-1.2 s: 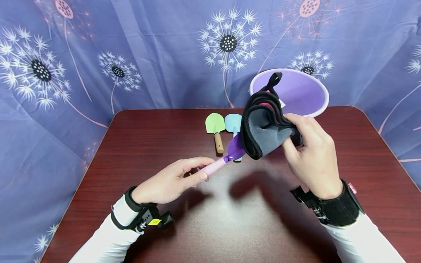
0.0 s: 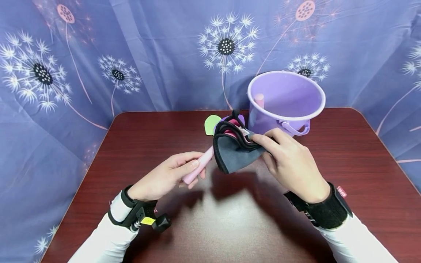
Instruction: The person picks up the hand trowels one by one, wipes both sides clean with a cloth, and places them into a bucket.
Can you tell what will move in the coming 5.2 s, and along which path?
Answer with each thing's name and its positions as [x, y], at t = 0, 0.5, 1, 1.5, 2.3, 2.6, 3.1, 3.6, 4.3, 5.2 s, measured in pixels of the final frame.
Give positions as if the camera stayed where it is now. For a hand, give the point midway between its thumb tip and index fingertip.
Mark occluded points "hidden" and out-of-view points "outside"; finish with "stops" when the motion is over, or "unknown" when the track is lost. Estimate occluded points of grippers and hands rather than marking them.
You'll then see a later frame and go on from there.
folded gray and pink cloth: [237, 146] [235, 170] [237, 177] stops
purple trowel with pink handle: [214, 148] [207, 119] [237, 78] [263, 79] [262, 88] [261, 93] [268, 104] stops
left hand: [207, 164] [198, 137] [216, 95] [242, 78] [261, 89] [262, 89] [247, 83] [219, 118] [215, 150] [197, 138]
right hand: [261, 143] [256, 158] [259, 163] stops

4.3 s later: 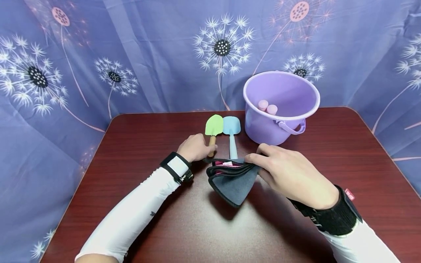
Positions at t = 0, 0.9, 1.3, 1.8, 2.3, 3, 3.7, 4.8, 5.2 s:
folded gray and pink cloth: [233, 180] [232, 178] [231, 174] [228, 168] [223, 165] [233, 141] [246, 127] [222, 143] [223, 143]
green trowel with wooden handle: [213, 134] [202, 131] [200, 127] [205, 139] [226, 151] [221, 157] [220, 153] [226, 155] [226, 154]
left hand: [213, 151] [194, 139] [189, 137] [190, 151] [203, 171] [207, 171] [203, 168] [206, 171] [206, 171]
right hand: [254, 165] [253, 165] [252, 161] [252, 154] [249, 151] [258, 142] [271, 133] [243, 155] [239, 156]

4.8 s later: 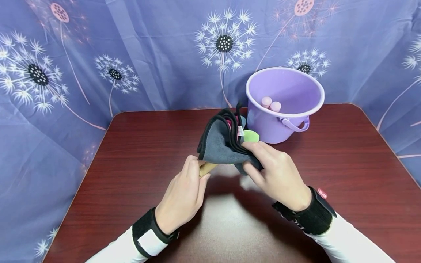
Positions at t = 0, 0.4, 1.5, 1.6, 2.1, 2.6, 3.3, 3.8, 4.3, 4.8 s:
folded gray and pink cloth: [225, 142] [226, 141] [241, 128] [243, 126] [250, 121] [244, 130] [230, 142] [222, 145] [225, 146] [221, 147]
green trowel with wooden handle: [229, 153] [229, 153] [223, 152] [223, 151] [219, 150] [218, 150] [215, 147] [219, 149] [222, 151] [225, 154]
left hand: [209, 170] [209, 170] [207, 167] [207, 167] [202, 165] [201, 164] [199, 161] [201, 164] [206, 166] [206, 170]
right hand: [247, 153] [242, 154] [263, 138] [266, 137] [274, 132] [273, 133] [256, 146] [245, 155] [237, 161] [242, 157]

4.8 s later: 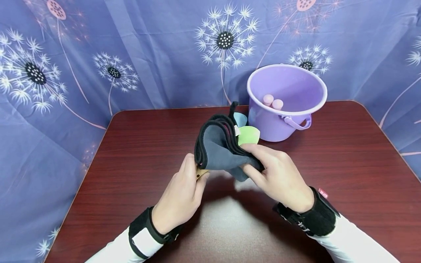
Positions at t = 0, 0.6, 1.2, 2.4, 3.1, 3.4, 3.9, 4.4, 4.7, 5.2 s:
folded gray and pink cloth: [222, 147] [222, 149] [229, 144] [246, 126] [249, 121] [246, 124] [236, 133] [228, 141] [226, 143] [226, 145]
green trowel with wooden handle: [226, 153] [230, 157] [229, 158] [221, 151] [217, 146] [216, 144] [215, 145] [218, 148] [220, 150] [223, 152]
left hand: [207, 169] [208, 172] [211, 173] [203, 165] [200, 162] [199, 161] [199, 160] [202, 163] [204, 165] [206, 167]
right hand: [244, 156] [251, 149] [259, 143] [275, 131] [278, 130] [273, 133] [261, 143] [249, 154] [247, 156] [243, 158]

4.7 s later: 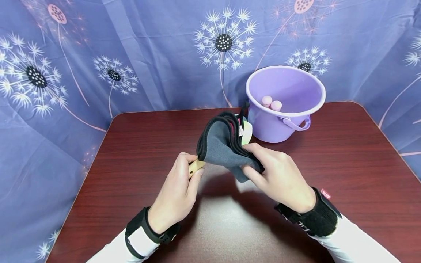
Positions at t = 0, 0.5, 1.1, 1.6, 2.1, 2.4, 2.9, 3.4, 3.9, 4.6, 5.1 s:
folded gray and pink cloth: [225, 144] [225, 147] [223, 147] [224, 149] [226, 149] [229, 146] [236, 141] [244, 131] [261, 115] [258, 115] [243, 122]
green trowel with wooden handle: [219, 151] [222, 153] [225, 155] [227, 156] [227, 157] [224, 156] [221, 154] [219, 149] [216, 147] [218, 151] [218, 153]
right hand: [245, 157] [242, 159] [247, 155] [251, 151] [253, 149] [256, 145] [263, 141] [271, 135] [285, 124] [280, 126] [266, 134]

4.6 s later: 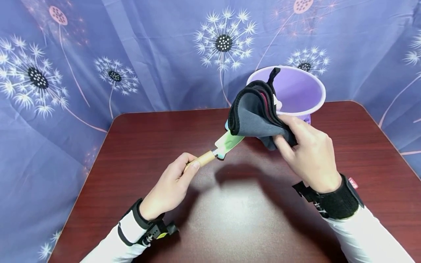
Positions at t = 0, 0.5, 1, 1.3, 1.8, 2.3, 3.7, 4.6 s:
folded gray and pink cloth: [259, 115] [243, 122] [227, 136] [221, 142] [216, 154] [229, 157] [241, 124] [218, 151]
left hand: [202, 164] [202, 170] [203, 172] [204, 176] [206, 179] [207, 176] [207, 173] [203, 173]
right hand: [280, 125] [266, 134] [250, 143] [244, 149] [242, 155] [257, 140] [261, 137] [242, 156]

